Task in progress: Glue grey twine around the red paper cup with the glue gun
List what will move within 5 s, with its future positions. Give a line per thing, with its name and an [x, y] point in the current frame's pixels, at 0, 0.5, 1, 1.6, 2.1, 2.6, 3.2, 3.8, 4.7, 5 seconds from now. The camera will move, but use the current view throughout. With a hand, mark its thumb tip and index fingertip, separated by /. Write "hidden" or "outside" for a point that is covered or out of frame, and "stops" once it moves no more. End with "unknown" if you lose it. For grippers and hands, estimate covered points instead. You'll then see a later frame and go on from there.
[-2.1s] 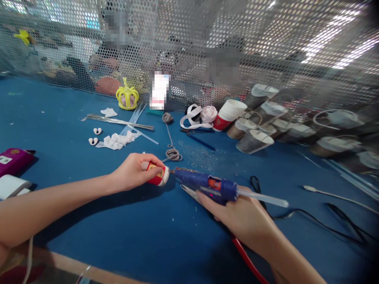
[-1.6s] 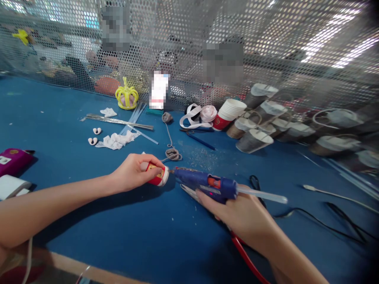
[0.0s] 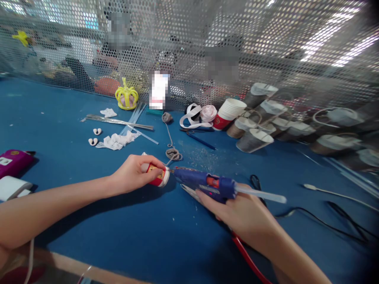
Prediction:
blue glue gun: [207, 185] [207, 192] [204, 196] [207, 192] [207, 192] [208, 189] [205, 181] [207, 184] [202, 154] [210, 161]
left hand: [160, 171]/[164, 171] [160, 169]/[163, 169] [160, 168]/[162, 168] [161, 168]/[162, 168] [161, 168]/[162, 168] [160, 168]/[162, 169] [159, 169]/[162, 169] [159, 168]/[162, 168] [163, 180]/[168, 180] [165, 190]/[171, 191]
right hand: [198, 183]/[200, 198] [197, 194]/[199, 202] [198, 198]/[205, 210] [198, 195]/[202, 204] [198, 194]/[197, 200] [199, 188]/[198, 196] [198, 184]/[206, 198] [198, 188]/[211, 204] [206, 152]/[209, 164] [180, 156]/[173, 178]

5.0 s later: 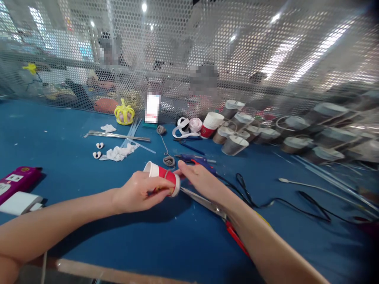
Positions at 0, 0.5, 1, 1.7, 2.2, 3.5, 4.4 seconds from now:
red paper cup: [162, 178] [164, 179] [163, 180] [164, 178] [167, 184] [166, 191] [166, 190]
blue glue gun: [200, 163] [199, 163] [213, 157] [206, 154] [210, 155] stops
left hand: [168, 190]/[172, 190] [168, 194]/[172, 195] [168, 192]/[172, 192] [169, 191]/[173, 192] [172, 199]/[176, 199] [172, 187]/[173, 185] [169, 189]/[172, 185]
right hand: [177, 161]/[172, 182] [201, 169]/[209, 170] [218, 165]/[222, 167] [212, 160]/[214, 162] [176, 162]/[159, 174] [184, 162]/[183, 168] [178, 167]/[180, 176]

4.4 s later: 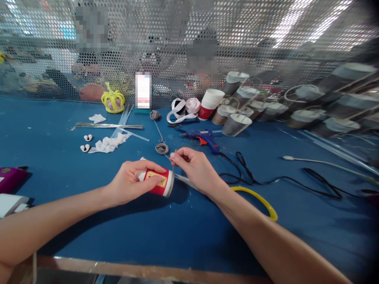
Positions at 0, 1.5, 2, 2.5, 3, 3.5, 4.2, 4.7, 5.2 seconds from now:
red paper cup: [157, 180] [155, 175] [154, 174] [155, 177] [156, 173] [152, 162] [154, 162] [153, 164] [155, 166]
left hand: [160, 178]/[164, 173] [159, 168]/[160, 165] [159, 166]/[159, 163] [160, 172]/[162, 168] [158, 176]/[162, 173] [154, 167]/[157, 161] [156, 164]/[158, 150] [155, 159]/[159, 152] [157, 164]/[157, 157]
right hand: [170, 154]/[173, 163] [162, 162]/[168, 169] [162, 162]/[167, 170] [162, 160]/[168, 169] [165, 157]/[166, 166] [168, 154]/[168, 164] [168, 157]/[168, 164] [173, 155]/[168, 155] [171, 157]/[153, 158]

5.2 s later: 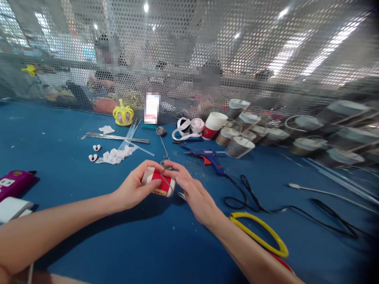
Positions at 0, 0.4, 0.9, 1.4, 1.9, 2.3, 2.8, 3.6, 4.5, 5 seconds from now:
blue glue gun: [209, 158] [209, 158] [206, 155] [210, 151] [235, 148] [207, 150] [219, 142] [205, 194] [208, 199] [208, 201]
left hand: [162, 181]/[162, 173] [166, 180]/[163, 179] [159, 175]/[159, 175] [160, 178]/[162, 179] [160, 180]/[160, 181] [160, 179]/[161, 182] [161, 179]/[161, 181] [161, 178]/[161, 180] [162, 180]/[162, 182] [161, 181]/[163, 183]
right hand: [177, 175]/[159, 174] [174, 171]/[156, 172] [213, 158]/[209, 155] [214, 160]/[214, 155] [213, 156]/[211, 161] [198, 158]/[198, 156] [205, 150]/[208, 149] [199, 197]/[195, 204] [221, 211]/[193, 210] [220, 213]/[193, 212]

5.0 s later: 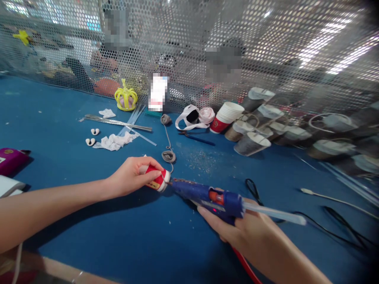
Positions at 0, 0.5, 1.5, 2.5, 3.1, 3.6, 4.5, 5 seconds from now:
blue glue gun: [211, 199] [213, 197] [213, 197] [212, 188] [214, 192] [213, 194] [209, 186] [213, 193]
left hand: [161, 173]/[163, 175] [162, 175]/[163, 176] [161, 179]/[163, 181] [160, 180]/[161, 183] [161, 180]/[161, 182] [163, 180]/[161, 182] [160, 181]/[161, 184] [160, 179]/[162, 181]
right hand: [223, 212]/[193, 208] [225, 210]/[193, 204] [226, 213]/[193, 205] [202, 196]/[207, 210] [201, 197]/[207, 209] [224, 212]/[192, 203] [200, 193]/[216, 218] [202, 200]/[205, 215]

